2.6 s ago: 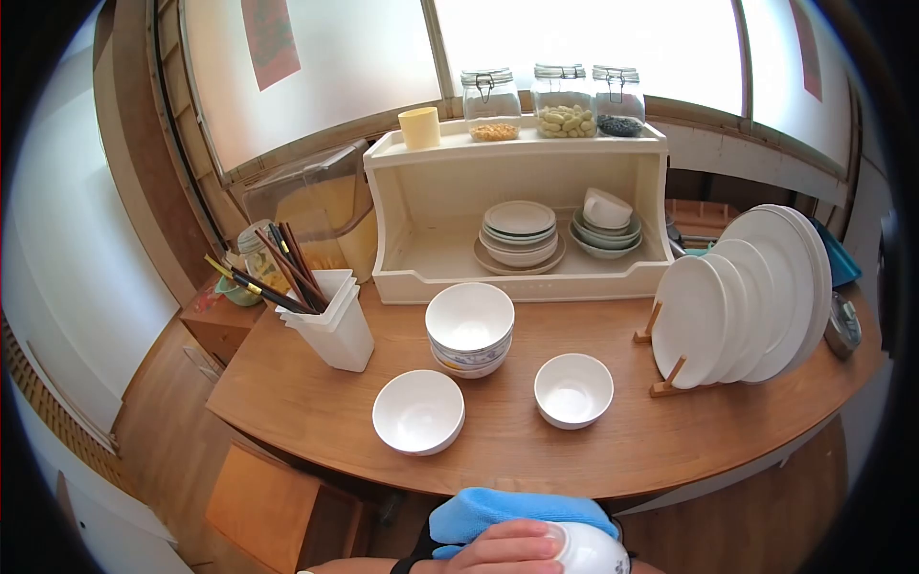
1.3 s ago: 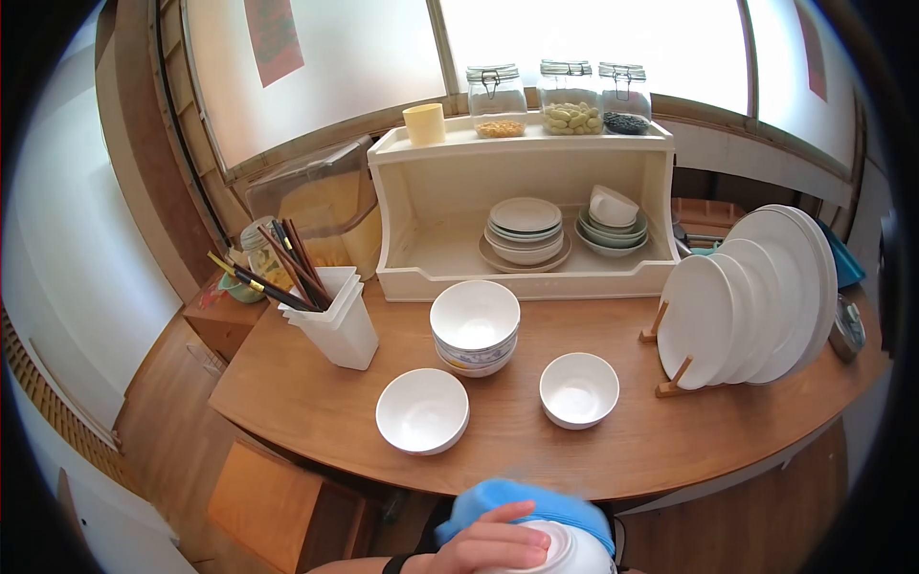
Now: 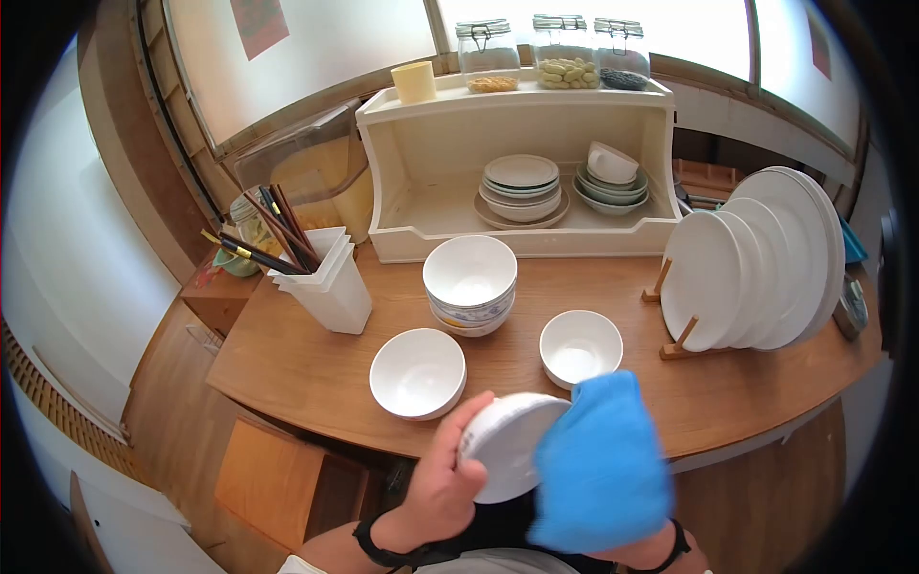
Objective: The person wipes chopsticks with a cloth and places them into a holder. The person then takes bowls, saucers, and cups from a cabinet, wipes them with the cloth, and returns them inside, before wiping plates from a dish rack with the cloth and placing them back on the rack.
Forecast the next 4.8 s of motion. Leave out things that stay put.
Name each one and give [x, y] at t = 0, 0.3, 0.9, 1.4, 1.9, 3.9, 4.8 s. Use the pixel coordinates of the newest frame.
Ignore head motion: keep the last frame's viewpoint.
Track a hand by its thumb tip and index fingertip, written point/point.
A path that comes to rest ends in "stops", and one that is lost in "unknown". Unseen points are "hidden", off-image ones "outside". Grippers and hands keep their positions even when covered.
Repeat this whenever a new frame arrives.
blue cloth: [603, 466] [547, 509] [572, 518] [641, 470] [639, 467] [619, 466] [630, 456]
white bowl with grey floral rim: [510, 446] [528, 469] [528, 478] [372, 354] [399, 363] [408, 374] [416, 363]
left hand: [484, 473]/[487, 399] [518, 523]/[505, 424] [492, 533]/[496, 437] [325, 332]/[344, 315] [369, 346]/[384, 333] [395, 328]/[403, 328] [446, 264]/[426, 268]
right hand: [541, 487]/[550, 433] [513, 522]/[492, 475] [513, 533]/[500, 495] [669, 492]/[629, 477] [631, 495]/[638, 465] [627, 494]/[640, 476] [610, 475]/[613, 453]

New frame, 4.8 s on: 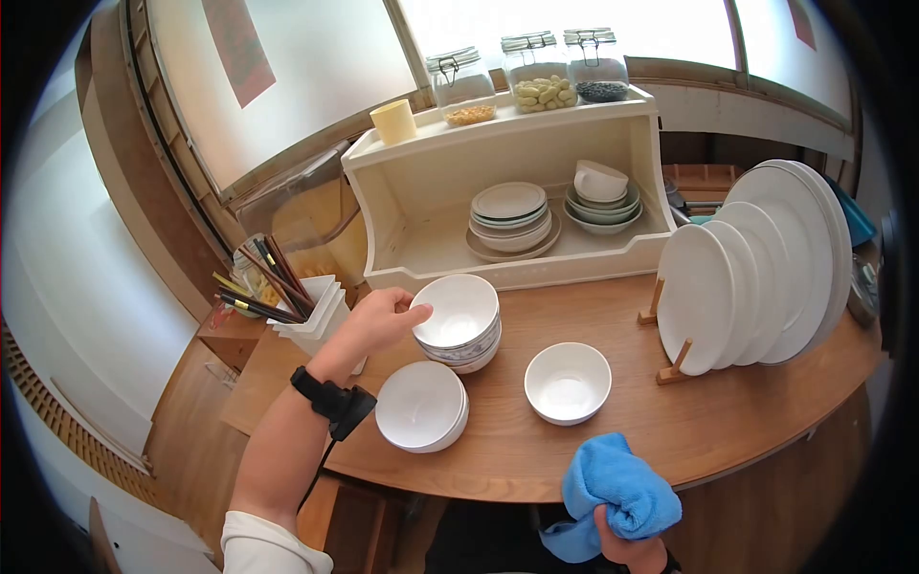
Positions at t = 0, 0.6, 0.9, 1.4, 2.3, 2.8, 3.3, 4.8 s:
blue cloth: [615, 491] [475, 450] [456, 458] [539, 460] [532, 482] [471, 506] [480, 495] [595, 485]
white bowl with grey floral rim: [455, 313] [452, 308] [432, 271] [499, 497] [511, 567] [511, 555] [505, 546] [502, 554]
left hand: [428, 307]/[413, 310] [411, 303]/[413, 300] [392, 286]/[399, 283] [459, 515]/[484, 484] outside outside outside outside
right hand: [594, 509]/[597, 488] [445, 484]/[440, 463] [430, 483]/[420, 464] [532, 486]/[531, 442] [512, 476]/[508, 437] [498, 467]/[494, 431] [486, 469]/[483, 434] [508, 516]/[520, 489]

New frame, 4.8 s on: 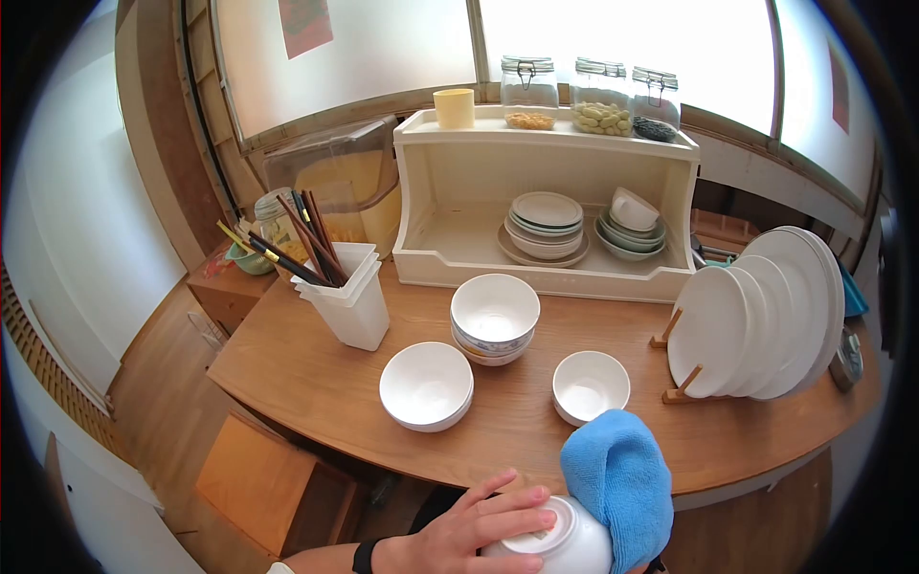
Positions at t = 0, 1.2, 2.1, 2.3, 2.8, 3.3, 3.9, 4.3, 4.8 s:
blue cloth: [620, 481] [547, 541] [645, 495] [655, 475] [650, 475] [648, 476] stops
white bowl with grey floral rim: [553, 538] [518, 498] [390, 393] [406, 373] [417, 377] stops
left hand: outside/[542, 562] [500, 542]/[505, 478] [341, 376]/[349, 350] [366, 352]/[380, 339] [387, 375]/[400, 347] [392, 379]/[404, 344] [388, 336]/[400, 341] [460, 291]/[441, 282] [468, 288]/[453, 286]
right hand: [536, 507]/[549, 482] [493, 558]/[483, 517] [613, 519]/[631, 490] [630, 497]/[650, 473] [615, 501]/[629, 481] [614, 501]/[626, 489] [612, 504]/[620, 501] [607, 505]/[613, 503] [610, 502]/[624, 488]

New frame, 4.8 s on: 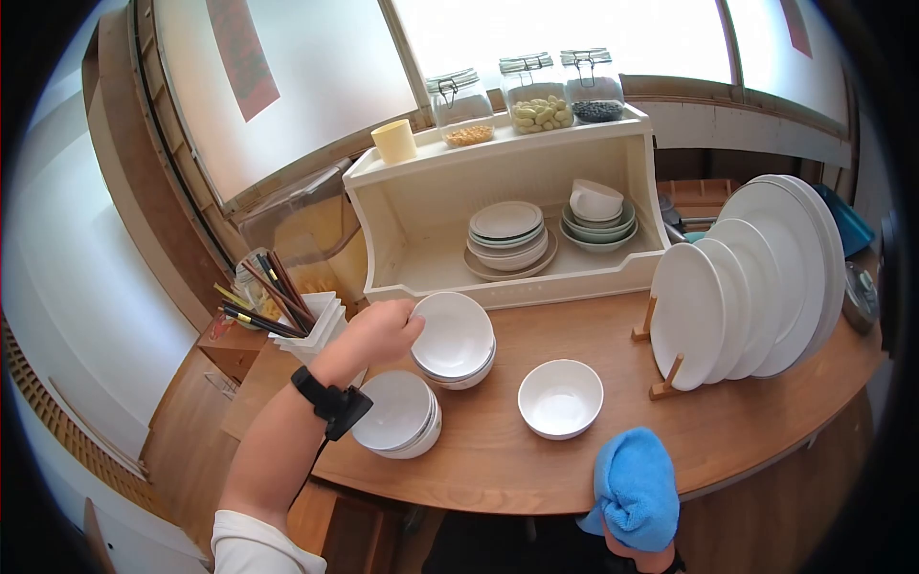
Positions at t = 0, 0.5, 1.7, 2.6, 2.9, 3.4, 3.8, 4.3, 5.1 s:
blue cloth: [635, 488] hidden hidden hidden hidden hidden hidden hidden [592, 499]
white bowl with blue patterned band: [451, 334] [513, 512] hidden [477, 553] [491, 551] [504, 555] [491, 555] [492, 564] [455, 500]
left hand: [419, 319]/[410, 319] [465, 495]/[487, 458] outside outside outside outside/[444, 561] outside/[444, 542] outside/[453, 567] [409, 490]/[425, 455]

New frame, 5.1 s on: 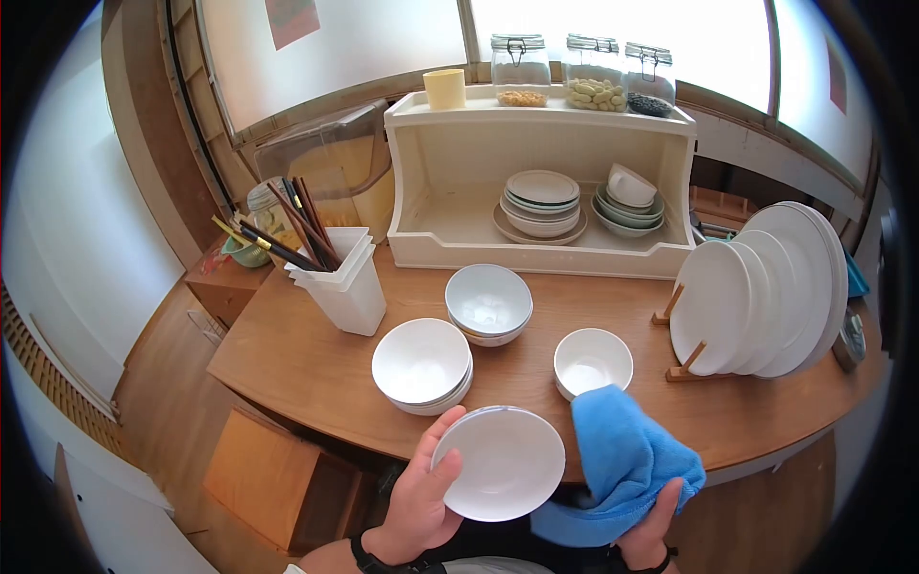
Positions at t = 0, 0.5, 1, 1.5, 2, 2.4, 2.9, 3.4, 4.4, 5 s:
blue cloth: [627, 466] [539, 534] [549, 546] [554, 538] [626, 455] [604, 461] [619, 456] [562, 480] [629, 470] [625, 475]
white bowl with blue patterned band: [498, 462] [525, 487] [541, 494] [538, 497] [533, 501] [550, 532] [560, 527] [518, 519] [418, 352] [418, 353]
left hand: [456, 450]/[463, 413] [520, 533]/[491, 457] [537, 548]/[528, 471] [526, 549]/[514, 475] [487, 547]/[469, 474] outside/[557, 516] outside/[537, 544] [480, 520]/[474, 488] [388, 325]/[384, 311] [397, 322]/[388, 345]
right hand: [650, 486]/[599, 458] [513, 531]/[490, 502] [507, 548]/[490, 507] [502, 516]/[490, 488] [542, 534]/[553, 505] [530, 519]/[540, 481] [509, 515]/[510, 469] [512, 526]/[509, 471] [589, 495]/[614, 454] [588, 497]/[610, 462]

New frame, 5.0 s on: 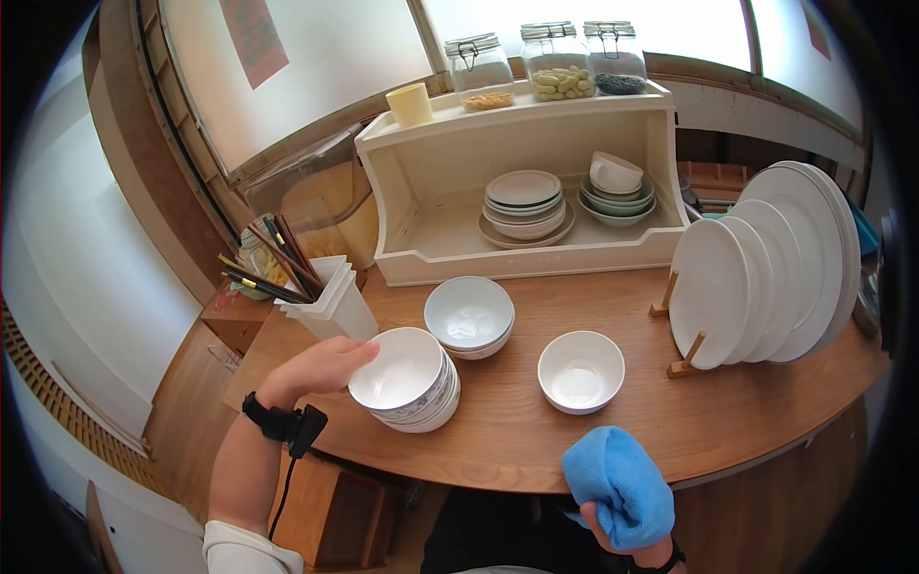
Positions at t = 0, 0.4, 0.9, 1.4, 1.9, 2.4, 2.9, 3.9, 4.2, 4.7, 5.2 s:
blue cloth: [619, 485] [616, 488] [615, 488] [621, 485] [619, 488] [591, 465] [673, 457] [607, 498] [537, 487] [585, 479] [627, 497]
pale blue bowl with orange and pink pattern: [468, 313] [468, 313] [468, 313] [471, 312] [451, 264] [564, 519] [524, 518] [473, 504] [471, 535] [515, 551] [514, 546]
left hand: [376, 345]/[376, 366] [373, 347]/[376, 371] [372, 304]/[367, 314] [446, 309]/[427, 309] [406, 266]/[399, 260] [498, 560]/[528, 527] [494, 511]/[514, 468] [452, 522]/[463, 463] [482, 552]/[488, 499] outside/[538, 536] outside/[525, 544]
right hand: [579, 509]/[601, 472] [576, 510]/[594, 475] [577, 505]/[588, 474] [597, 496]/[591, 473] [593, 496]/[592, 472] [573, 521]/[583, 473] [538, 528]/[548, 507] outside/[512, 523] [521, 565]/[512, 510] outside/[600, 550] outside/[589, 544]

